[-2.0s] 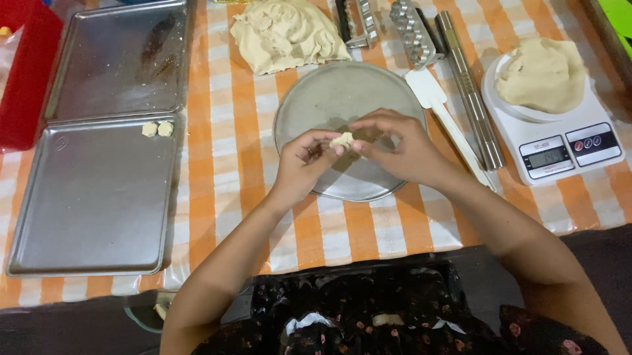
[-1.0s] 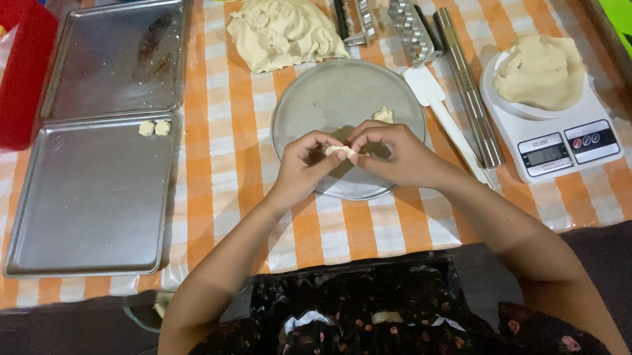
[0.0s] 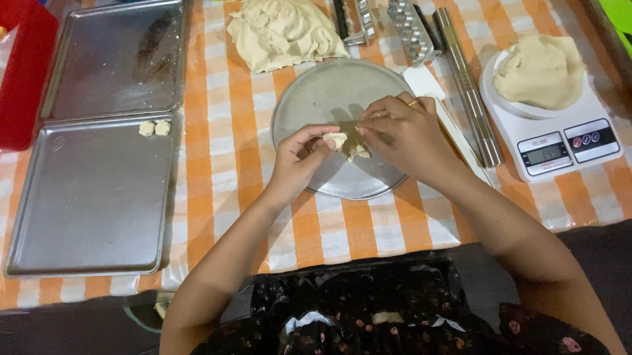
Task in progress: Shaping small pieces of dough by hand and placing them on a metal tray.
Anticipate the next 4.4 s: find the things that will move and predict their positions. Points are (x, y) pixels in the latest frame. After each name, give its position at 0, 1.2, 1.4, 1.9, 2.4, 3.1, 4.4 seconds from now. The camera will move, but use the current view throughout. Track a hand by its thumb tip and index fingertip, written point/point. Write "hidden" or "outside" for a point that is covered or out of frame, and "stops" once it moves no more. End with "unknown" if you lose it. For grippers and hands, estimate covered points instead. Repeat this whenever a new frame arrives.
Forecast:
left hand: (333, 142)/(336, 123) (339, 150)/(335, 126) (340, 152)/(337, 128) (338, 152)/(337, 128) (342, 155)/(339, 126) (341, 151)/(336, 125) (338, 148)/(337, 135)
right hand: (366, 133)/(363, 129) (349, 143)/(352, 136) (348, 141)/(352, 137) (349, 145)/(355, 141) (349, 148)/(353, 138) (356, 142)/(351, 134) (361, 144)/(354, 143)

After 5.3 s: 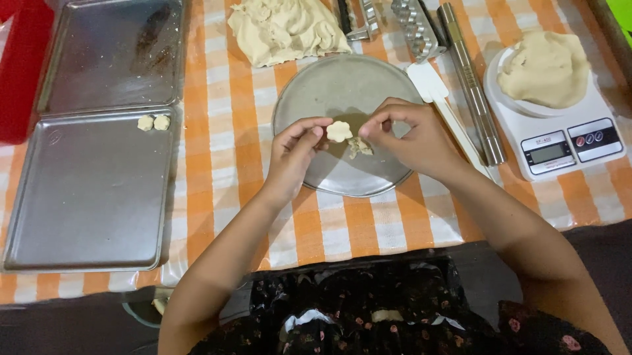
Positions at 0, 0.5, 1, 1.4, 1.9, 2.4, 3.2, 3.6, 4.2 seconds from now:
small flower-shaped dough piece: (339, 131) (344, 132) (346, 134) (346, 138) (347, 145) (341, 136) (339, 136) (339, 139) (346, 139)
left hand: (321, 129)/(331, 120) (333, 138)/(335, 121) (341, 141)/(339, 123) (341, 143)/(340, 125) (345, 149)/(343, 126) (341, 139)/(338, 126) stops
right hand: (367, 130)/(363, 128) (356, 141)/(352, 121) (354, 141)/(349, 126) (356, 141)/(351, 124) (354, 142)/(348, 133) (357, 132)/(346, 124) (355, 137)/(349, 131) (353, 140)/(348, 139) (348, 149)/(346, 127)

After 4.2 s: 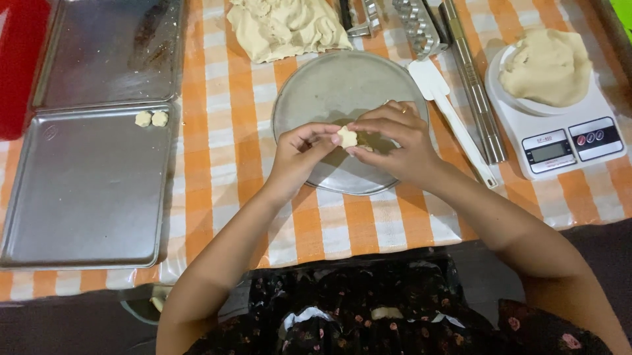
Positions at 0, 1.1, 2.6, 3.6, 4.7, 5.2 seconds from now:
small flower-shaped dough piece: (347, 137) (346, 135) (347, 136) (136, 86) (126, 121) (130, 120)
left hand: (339, 139)/(342, 127) (338, 137)/(339, 125) (338, 142)/(339, 122) (144, 90)/(135, 80) (122, 122)/(123, 113) (112, 120)/(107, 102)
right hand: (349, 146)/(346, 125) (349, 148)/(350, 122) (351, 142)/(350, 127) (371, 120)/(365, 120) (363, 125)/(359, 131) (383, 109)/(377, 111)

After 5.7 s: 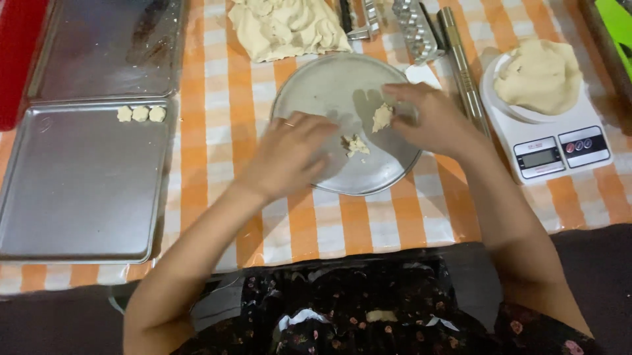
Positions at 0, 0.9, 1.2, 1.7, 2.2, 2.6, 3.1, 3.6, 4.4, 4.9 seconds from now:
small ragged-edged dough piece: (382, 117) (358, 123) (353, 124) (347, 142) (348, 137) (346, 135) (344, 136) (344, 131) (346, 127) (348, 133)
left hand: (322, 156)/(331, 131) (356, 145)/(350, 119) (351, 138)/(347, 124) (356, 147)/(354, 136) (354, 142)/(352, 133) (351, 139)/(350, 130) (349, 138)/(350, 131) (339, 129)/(341, 122) (346, 133)/(337, 109) (350, 138)/(349, 124)
right hand: (399, 120)/(383, 91) (365, 137)/(360, 115) (356, 136)/(355, 118) (357, 136)/(350, 127) (361, 136)/(356, 127) (360, 134)/(350, 127) (360, 139)/(353, 134) (367, 135)/(359, 132) (371, 123)/(362, 112) (364, 133)/(357, 131)

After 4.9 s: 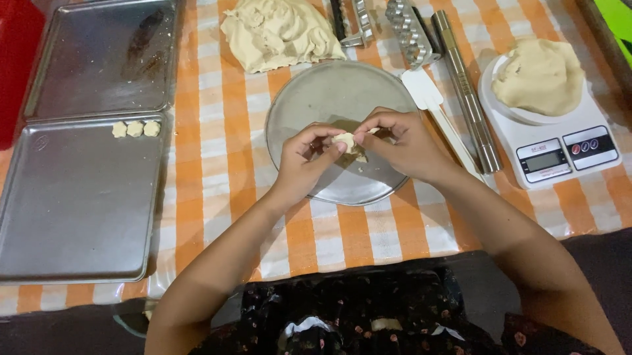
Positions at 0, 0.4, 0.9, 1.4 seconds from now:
right hand: (360, 141)/(352, 139) (360, 139)/(352, 139) (357, 139)/(351, 138) (349, 152)/(347, 132)

